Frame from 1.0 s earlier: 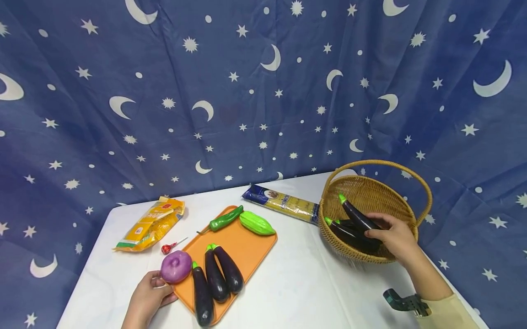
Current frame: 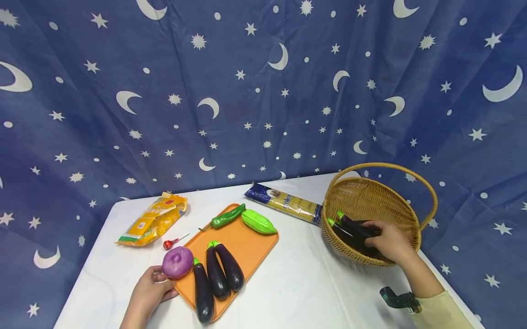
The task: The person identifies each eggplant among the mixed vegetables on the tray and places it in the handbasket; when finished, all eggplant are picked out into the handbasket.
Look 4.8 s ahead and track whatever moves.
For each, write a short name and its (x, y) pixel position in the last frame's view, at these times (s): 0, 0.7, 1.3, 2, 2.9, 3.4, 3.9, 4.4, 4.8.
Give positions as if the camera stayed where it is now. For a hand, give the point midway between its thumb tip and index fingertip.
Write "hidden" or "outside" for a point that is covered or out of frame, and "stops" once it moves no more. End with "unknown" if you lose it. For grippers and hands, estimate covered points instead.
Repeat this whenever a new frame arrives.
right hand: (364, 234) (362, 206) (336, 193) (299, 189) (254, 213) (242, 226) (234, 242) (227, 255) (225, 261)

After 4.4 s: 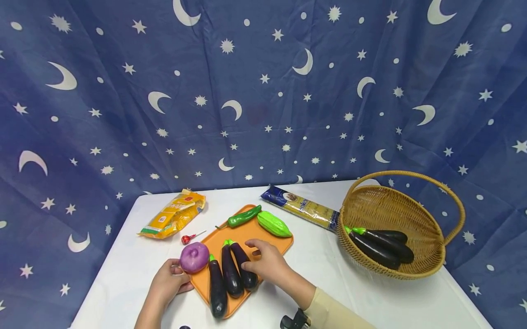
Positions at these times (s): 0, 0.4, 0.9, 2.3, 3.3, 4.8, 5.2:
dark purple eggplant: (244, 265) (243, 264) (243, 264) (251, 251) (261, 239) (287, 225) (294, 225)
right hand: (242, 254) (240, 260) (241, 262) (251, 251) (260, 238) (288, 223) (294, 222)

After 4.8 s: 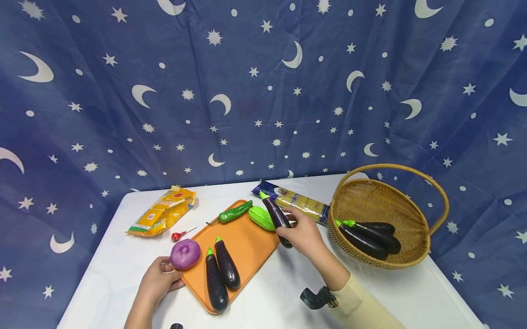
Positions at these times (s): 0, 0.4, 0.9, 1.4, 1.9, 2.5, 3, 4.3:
dark purple eggplant: (278, 220) (285, 220) (295, 216) (310, 212) (328, 207) (357, 211) (373, 215) (370, 230)
right hand: (279, 218) (285, 217) (295, 215) (309, 212) (329, 207) (357, 210) (374, 217) (374, 233)

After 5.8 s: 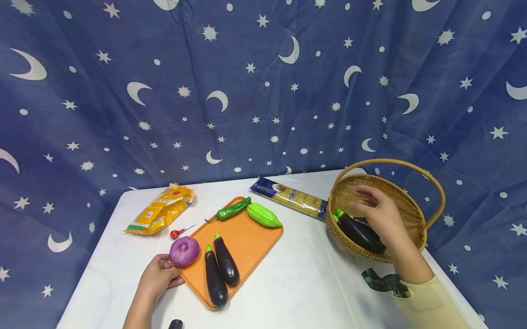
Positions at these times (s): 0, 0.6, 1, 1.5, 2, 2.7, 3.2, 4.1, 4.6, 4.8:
dark purple eggplant: (226, 261) (226, 261) (226, 261) (226, 261) (226, 261) (226, 261) (224, 260) (225, 255) (232, 248) (235, 244)
right hand: (352, 195) (308, 199) (282, 206) (258, 217) (240, 232) (226, 252) (224, 258) (228, 255) (234, 249) (237, 247)

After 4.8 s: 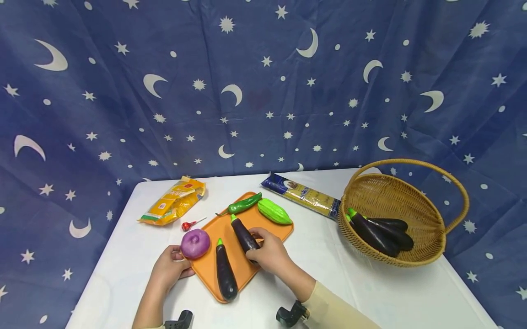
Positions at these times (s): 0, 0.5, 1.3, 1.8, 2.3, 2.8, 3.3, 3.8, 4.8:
dark purple eggplant: (245, 239) (255, 231) (266, 225) (275, 219) (286, 214) (297, 210) (309, 208) (327, 208) (366, 218)
right hand: (248, 243) (257, 233) (267, 226) (277, 219) (288, 215) (299, 211) (312, 209) (329, 209) (370, 218)

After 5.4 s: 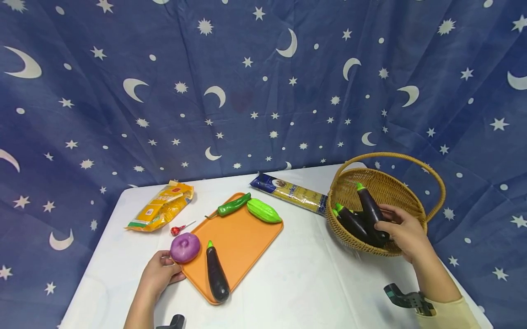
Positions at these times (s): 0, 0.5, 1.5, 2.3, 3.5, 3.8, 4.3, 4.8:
dark purple eggplant: (373, 215) (377, 214) (377, 218) (373, 225) stops
right hand: (374, 215) (379, 217) (380, 221) (370, 203) (308, 197) (293, 199) (268, 209) (247, 221)

